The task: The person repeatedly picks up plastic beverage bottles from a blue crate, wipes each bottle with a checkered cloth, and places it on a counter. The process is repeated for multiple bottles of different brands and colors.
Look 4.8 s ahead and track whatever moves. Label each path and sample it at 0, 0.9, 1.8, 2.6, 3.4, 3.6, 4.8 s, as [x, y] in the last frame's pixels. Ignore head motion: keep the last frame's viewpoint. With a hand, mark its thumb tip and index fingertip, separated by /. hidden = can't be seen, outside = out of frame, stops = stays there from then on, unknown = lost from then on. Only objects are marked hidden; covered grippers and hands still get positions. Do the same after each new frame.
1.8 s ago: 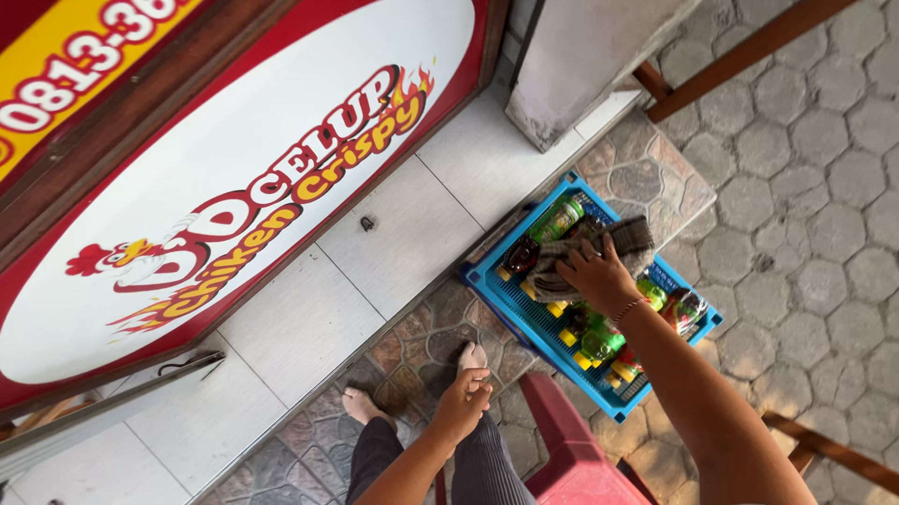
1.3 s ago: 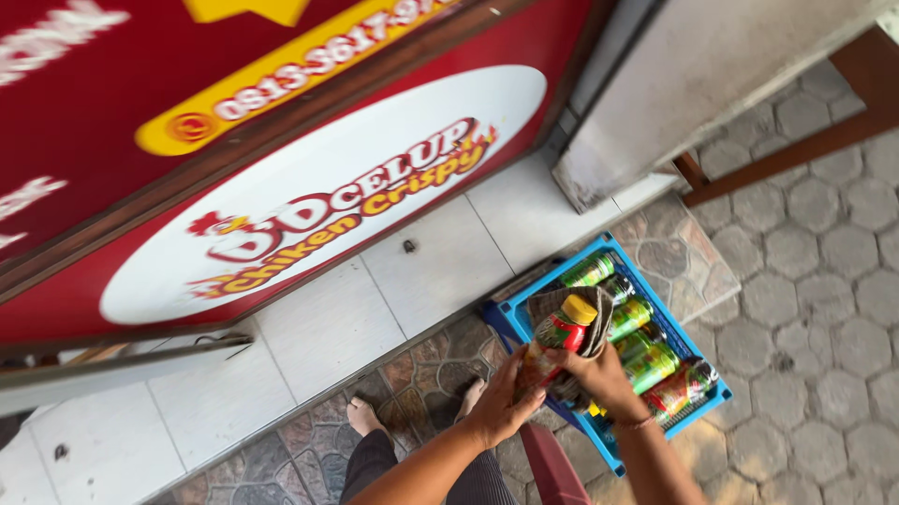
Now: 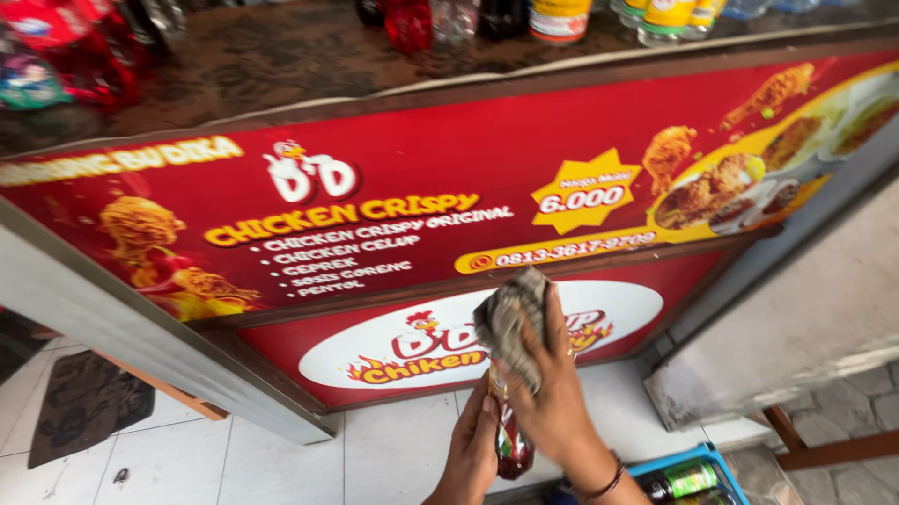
gray checkered cloth: [513, 320] [383, 372] [272, 332] [325, 422] [422, 244] [421, 286] [251, 262]
Teh Javana bottle with yellow cap: [511, 414] [371, 326] [300, 373] [286, 307] [352, 314] [353, 314] [317, 288]
left hand: [489, 402]/[498, 369] [348, 385]/[358, 340] [296, 370]/[327, 343] [215, 348]/[268, 309] [337, 354]/[316, 291] [322, 356]/[323, 291] [310, 329]/[273, 281]
right hand: [502, 367]/[515, 314] [364, 414]/[382, 362] [272, 389]/[268, 338] [325, 426]/[326, 403] [424, 275]/[402, 263] [418, 298]/[394, 287] [331, 334]/[326, 243]

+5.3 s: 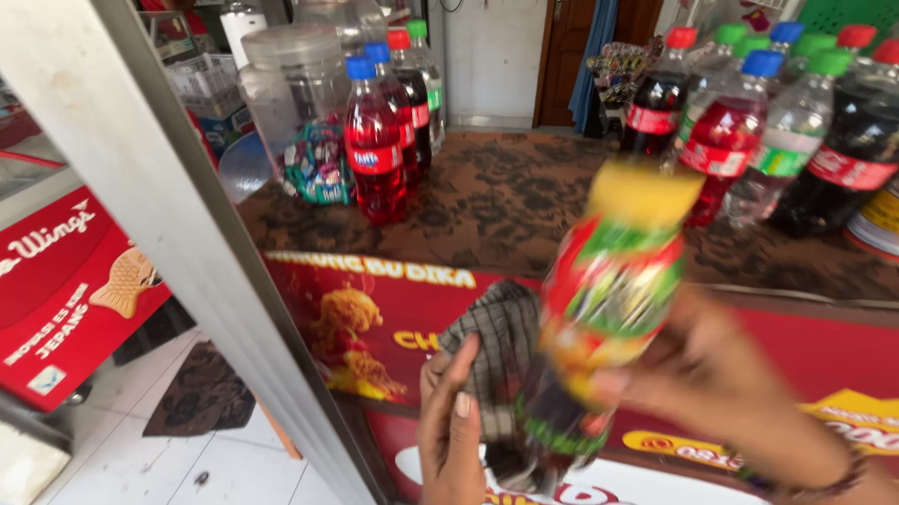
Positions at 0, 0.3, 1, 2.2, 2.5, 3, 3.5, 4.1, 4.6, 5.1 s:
gray checkered cloth: [499, 358] [493, 328] [481, 322] [504, 363] [511, 369] [531, 406] outside outside outside outside
Teh Javana bottle with yellow cap: [604, 309] [572, 60] [487, 91] [482, 93] [480, 84] stops
left hand: [471, 400]/[469, 347] [450, 343]/[454, 309] [438, 330]/[448, 299] [459, 357]/[466, 327] [464, 360]/[468, 330] [481, 394]/[478, 359] outside/[556, 471] outside outside outside
right hand: [602, 380]/[589, 295] [546, 103]/[569, 44] [472, 113]/[495, 80] [464, 150]/[494, 107] [481, 146]/[518, 76] [572, 379]/[567, 316] outside outside outside outside

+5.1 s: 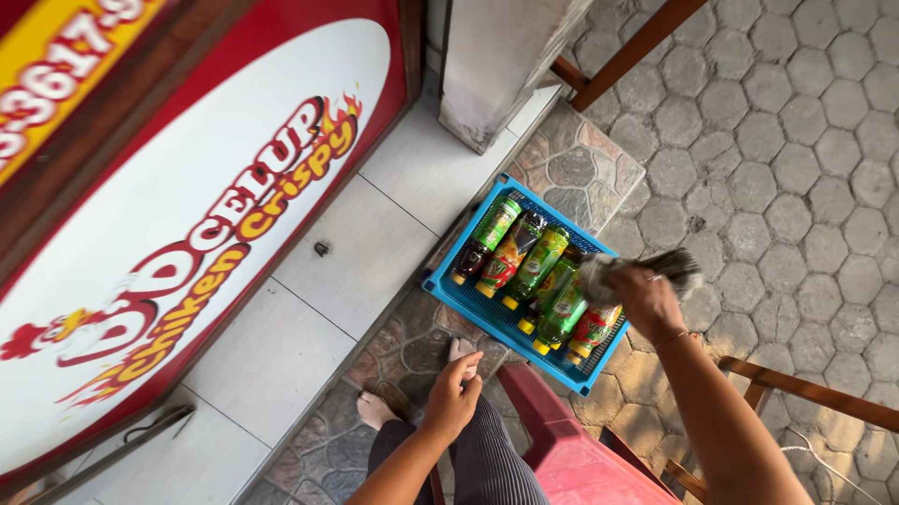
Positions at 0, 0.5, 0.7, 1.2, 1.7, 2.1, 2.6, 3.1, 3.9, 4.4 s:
gray checkered cloth: [639, 276] [632, 298] [634, 311] [595, 324] [515, 348] [238, 384] hidden hidden hidden hidden
Teh Javana bottle with yellow cap: [593, 330] [594, 343] [585, 338] [578, 325] [479, 319] outside outside hidden hidden hidden
left hand: [478, 378]/[478, 353] [505, 377]/[507, 354] [509, 379]/[510, 358] [541, 371]/[537, 362] [464, 324]/[485, 294] [338, 370]/[359, 316] outside unknown
right hand: [626, 291]/[609, 279] [613, 322]/[601, 309] [605, 339]/[595, 316] [583, 357]/[586, 317] [508, 351]/[507, 317] [294, 441]/[224, 418] outside unknown

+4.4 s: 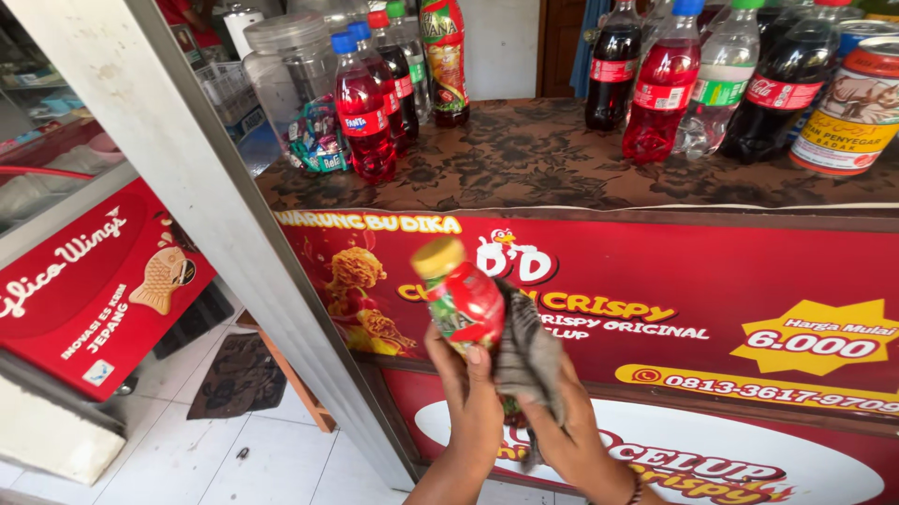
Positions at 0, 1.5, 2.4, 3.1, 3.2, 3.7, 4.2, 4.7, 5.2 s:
gray checkered cloth: [528, 358] [493, 329] [595, 299] [675, 173] [657, 181] stops
Teh Javana bottle with yellow cap: [466, 316] [462, 311] [407, 302] [446, 251] [445, 226] [446, 99] [455, 46] [437, 68] [436, 67]
left hand: [476, 350]/[452, 314] [458, 342]/[444, 294] [394, 329]/[378, 275] [425, 257]/[427, 213] [427, 235]/[428, 191] [433, 122]/[411, 74] [470, 210]/[431, 157] [471, 219]/[435, 170] [472, 220]/[435, 170]
right hand: [527, 381]/[528, 341] [484, 377]/[491, 324] [596, 315]/[605, 290] [602, 179]/[614, 135] [570, 187]/[580, 138] [462, 179]/[455, 115] [441, 98]/[479, 45] [424, 110]/[461, 66] [428, 126]/[464, 78]

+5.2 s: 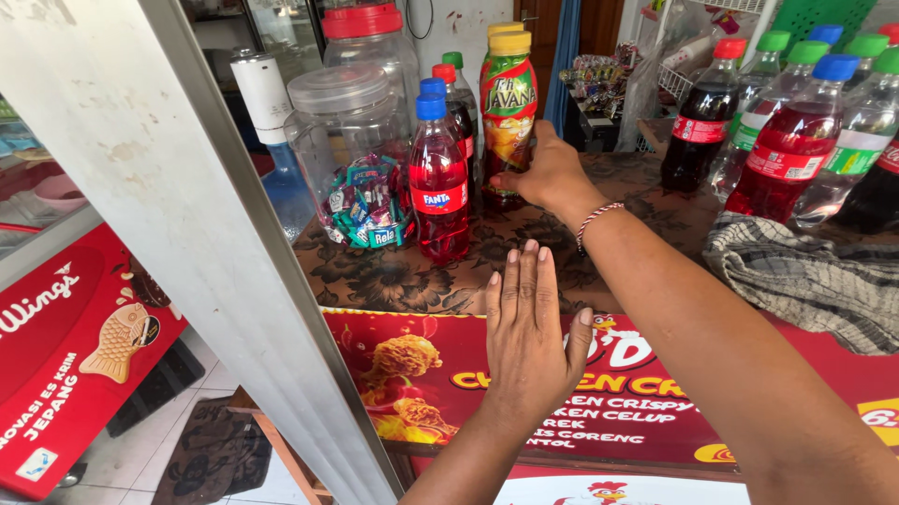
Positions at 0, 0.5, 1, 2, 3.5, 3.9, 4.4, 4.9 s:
gray checkered cloth: [808, 278] [808, 278] [808, 278] outside outside outside outside outside
left hand: [586, 310]/[539, 250] [585, 305]/[539, 245] [617, 367]/[591, 299] outside outside outside outside outside
right hand: [493, 184]/[532, 132] [500, 187]/[542, 120] [744, 283]/[785, 206] outside outside outside outside outside

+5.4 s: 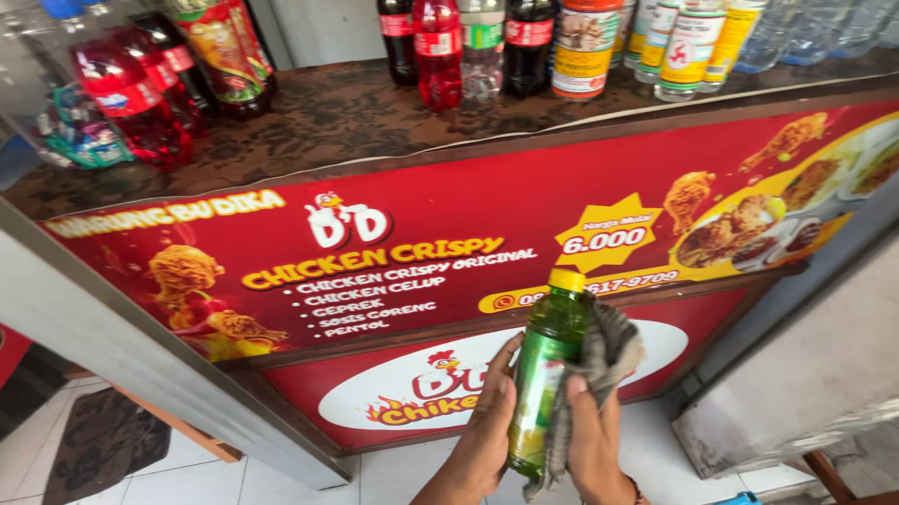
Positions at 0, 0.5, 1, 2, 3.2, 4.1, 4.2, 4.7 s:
gray checkered cloth: [601, 365] [437, 330] [396, 323] [484, 340] [411, 259] [272, 237] [267, 240] [230, 214]
green drink bottle with yellow cap: [545, 376] [423, 392] [372, 296] [412, 302] [359, 309] [156, 178] [152, 175] [153, 150]
left hand: [506, 378]/[524, 340] [423, 378]/[435, 336] [314, 374]/[369, 307] [442, 344]/[380, 300] [344, 333]/[340, 284] [197, 203]/[187, 170] [205, 206]/[191, 170] [266, 239]/[172, 165]
right hand: [576, 383]/[581, 344] [435, 375]/[436, 315] [398, 377]/[405, 318] [471, 373]/[476, 333] [419, 265]/[420, 234] [155, 160]/[173, 103] [156, 159]/[174, 105] [189, 162]/[203, 86]

